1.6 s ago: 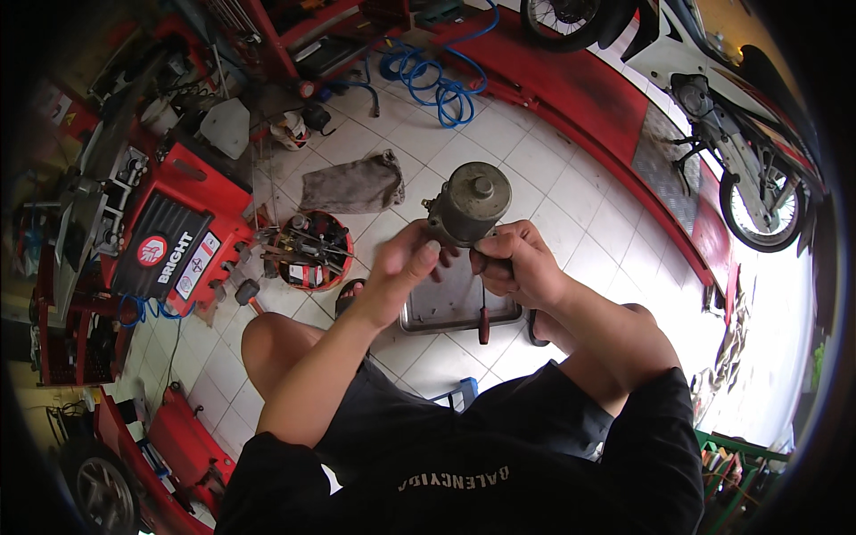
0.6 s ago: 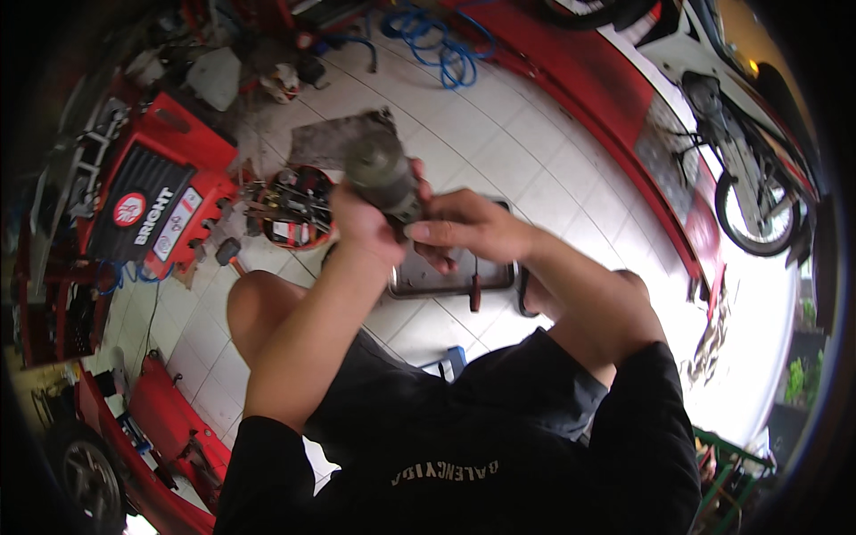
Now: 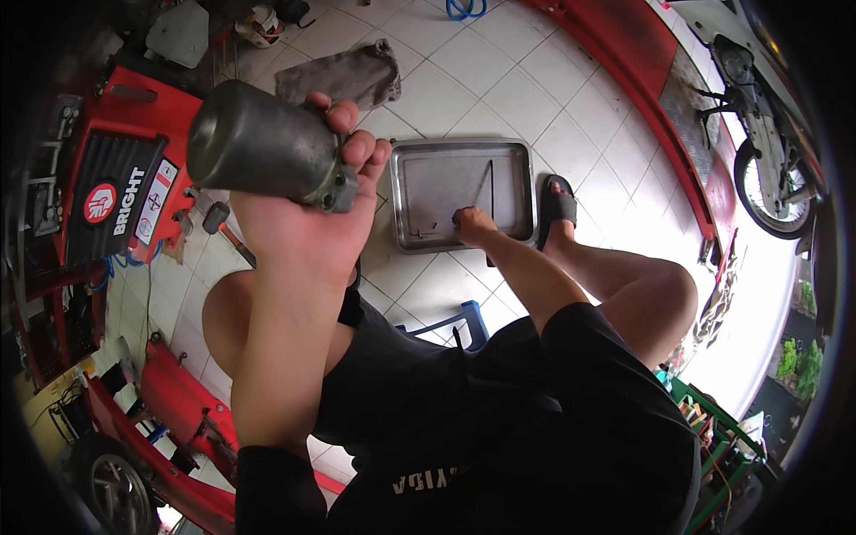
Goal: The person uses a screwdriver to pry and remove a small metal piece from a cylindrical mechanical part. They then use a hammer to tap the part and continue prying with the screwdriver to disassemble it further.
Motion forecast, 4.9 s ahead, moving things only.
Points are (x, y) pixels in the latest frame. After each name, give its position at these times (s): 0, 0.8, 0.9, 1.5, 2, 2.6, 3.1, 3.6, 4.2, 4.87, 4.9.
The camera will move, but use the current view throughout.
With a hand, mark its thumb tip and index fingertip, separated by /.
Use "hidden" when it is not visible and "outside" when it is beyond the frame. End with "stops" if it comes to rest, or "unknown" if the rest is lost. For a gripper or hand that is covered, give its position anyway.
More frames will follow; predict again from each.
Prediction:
cylindrical metal starter motor: (267, 147) (333, 146) (369, 138) (449, 185) (455, 160) (443, 156) (447, 153) (444, 149) (439, 150) (444, 159) (444, 159)
small metal screw: hidden (436, 186) (444, 156) hidden hidden hidden (487, 197) (484, 197) hidden hidden hidden
left hand: (246, 116)/(311, 102) (290, 115)/(351, 99) (305, 99)/(375, 86) (375, 90)/(458, 107) (405, 99)/(466, 113) (405, 103)/(463, 111) (408, 101)/(465, 111) (402, 98)/(463, 112) (399, 99)/(459, 114) stops
right hand: (457, 226)/(456, 220) (438, 195)/(439, 186) (449, 169)/(450, 159) (487, 234)/(502, 200) (490, 220)/(509, 180) (485, 223)/(504, 181) (492, 216)/(506, 176) (489, 216)/(504, 177) (487, 214)/(501, 180) (479, 221)/(498, 181) (478, 223)/(498, 181)

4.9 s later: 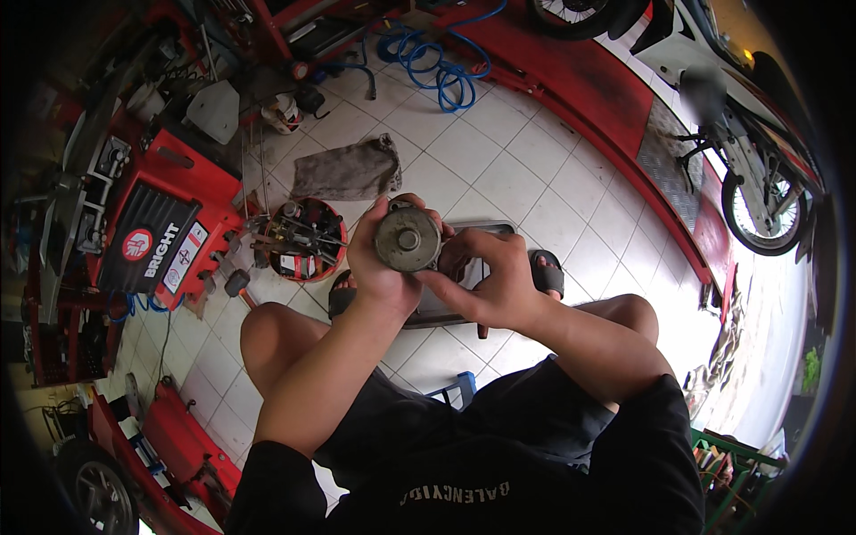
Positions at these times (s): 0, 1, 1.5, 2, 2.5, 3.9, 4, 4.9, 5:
cylindrical metal starter motor: (408, 239) (344, 224) (342, 223) (361, 206) (410, 234) (422, 241) (425, 239) (438, 245) (438, 245)
red-handled screwdriver: (483, 330) (483, 330) (452, 286) (555, 106) (567, 125) (547, 159) (552, 177) (548, 182) (550, 190)
left hand: (375, 200)/(415, 204) (323, 197)/(366, 191) (338, 207)/(364, 201) (351, 190)/(378, 184) (382, 207)/(412, 206) (389, 220)/(419, 209) (391, 219)/(419, 210) (412, 220)/(439, 220) (410, 219)/(437, 218)
right hand: (430, 284)/(444, 253) (483, 257)/(480, 247) (470, 296)/(476, 289) (565, 85)/(537, 97) (538, 178)/(516, 161) (469, 234)/(469, 209) (478, 241)/(479, 223) (488, 247)/(489, 223) (485, 250)/(491, 218)

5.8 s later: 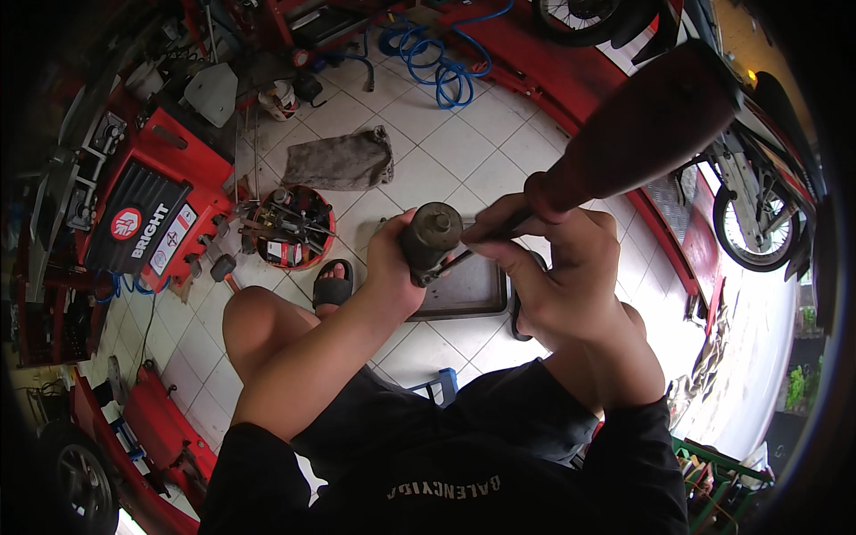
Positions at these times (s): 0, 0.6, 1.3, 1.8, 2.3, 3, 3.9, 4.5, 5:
cylindrical metal starter motor: (431, 239) (431, 242) (427, 245) (428, 247) (430, 248) (431, 245) (316, 251) (299, 246) (291, 242)
red-handled screwdriver: (548, 195) (542, 194) (538, 205) (536, 211) (541, 215) (543, 219) (455, 204) (405, 308) (406, 298)
left hand: (410, 216)/(434, 214) (413, 218)/(436, 218) (394, 220)/(429, 216) (396, 220)/(428, 219) (396, 221)/(426, 221) (399, 217)/(426, 219) (305, 186)/(357, 200) (294, 206)/(334, 212) (284, 201)/(327, 205)
right hand: (497, 244)/(489, 213) (493, 242)/(474, 218) (480, 237)/(472, 238) (479, 242)/(474, 235) (481, 243)/(478, 233) (487, 245)/(490, 236) (441, 220)/(448, 216) (411, 315)/(414, 311) (412, 304)/(415, 302)

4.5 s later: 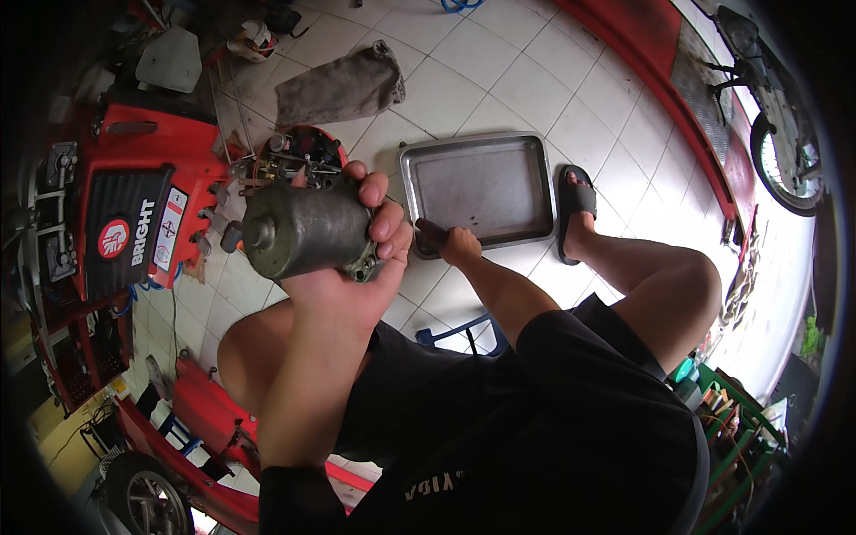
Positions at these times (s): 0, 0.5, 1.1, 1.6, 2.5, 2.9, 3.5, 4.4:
cylindrical metal starter motor: (308, 231) (295, 229) (498, 326) (517, 284) (517, 296) (502, 293) (487, 287) (476, 256)
red-handled screwdriver: (441, 239) (441, 228) (613, 130) (628, 227) (600, 274) (582, 270) (585, 264) (619, 120)
small metal screw: hidden hidden (558, 133) (558, 274) hidden hidden hidden hidden
left hand: (287, 174)/(348, 171) (271, 171)/(335, 164) (388, 160)/(553, 260) (449, 136)/(557, 230) (474, 140)/(564, 232) (449, 146)/(552, 234) (439, 147)/(541, 231) (404, 115)/(538, 221)
right hand: (449, 246)/(451, 241) (448, 235)/(451, 232) (563, 158)/(561, 141) (573, 276)/(575, 240) (571, 315)/(572, 268) (557, 300)/(562, 258) (564, 299)/(549, 255) (607, 118)/(594, 137)

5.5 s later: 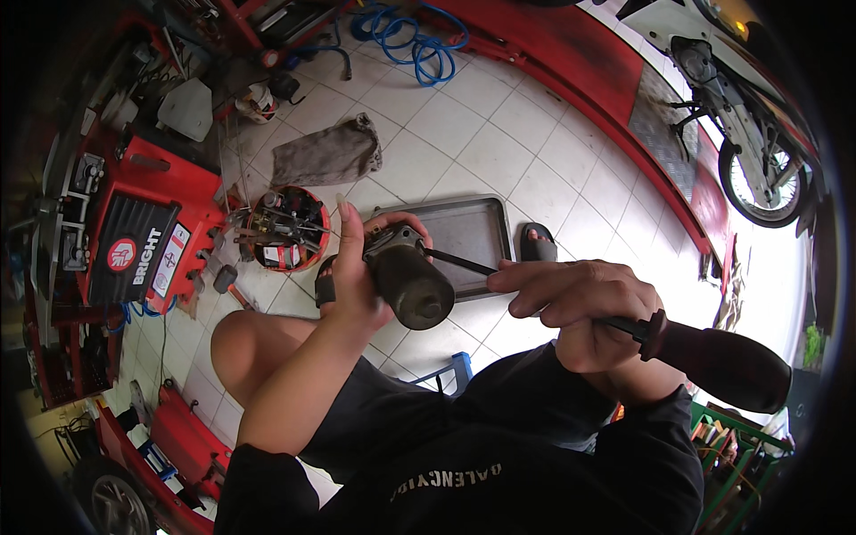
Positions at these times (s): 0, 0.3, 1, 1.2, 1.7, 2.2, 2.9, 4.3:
cylindrical metal starter motor: (408, 278) (403, 278) (310, 229) (301, 220) (282, 214) (335, 232) (405, 314) (402, 312)
red-handled screwdriver: (629, 328) (635, 321) (482, 218) (449, 237) (444, 233) (453, 186) (493, 223) (462, 262)
left hand: (334, 201)/(419, 228) (327, 201)/(413, 229) (279, 194)/(340, 192) (269, 190)/(330, 183) (256, 177)/(321, 170) (289, 178)/(369, 196) (316, 210)/(434, 260) (365, 203)/(470, 259)
right hand: (568, 276)/(548, 308) (561, 279)/(556, 295) (462, 241)/(472, 240) (448, 253)/(453, 245) (443, 245)/(447, 239) (457, 209)/(461, 203) (452, 304)/(454, 279) (463, 307)/(464, 274)

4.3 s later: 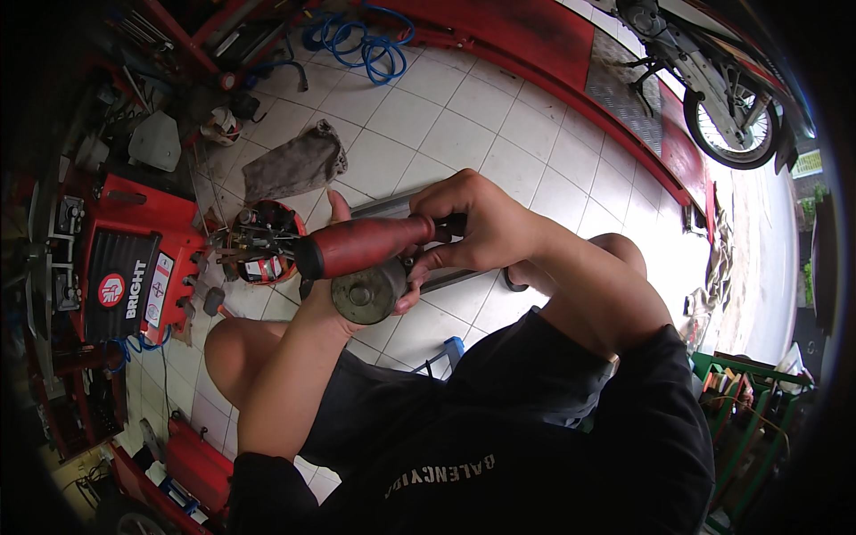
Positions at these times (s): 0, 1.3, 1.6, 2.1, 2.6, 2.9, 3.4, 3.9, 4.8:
cylindrical metal starter motor: (368, 290) (376, 275) (373, 275) (379, 272) (377, 266) (375, 264) (387, 265) (398, 261) (388, 278)
red-handled screwdriver: (415, 231) (538, 110) (555, 97) (600, 134) (616, 240) (603, 242) (580, 287) (545, 213) (463, 175)
left hand: (320, 194)/(425, 229) (321, 194)/(412, 251) (305, 189)/(404, 240) (293, 203)/(396, 221) (290, 204)/(387, 212) (290, 203)/(385, 214) (292, 214)/(384, 217) (326, 205)/(402, 223) (350, 207)/(424, 251)
right hand: (423, 274)/(419, 243) (531, 130)/(496, 126) (537, 138)/(509, 114) (558, 154)/(535, 157) (538, 238)/(536, 259) (521, 237)/(519, 251) (493, 300)/(496, 273) (460, 246)/(450, 170) (431, 237)/(430, 186)

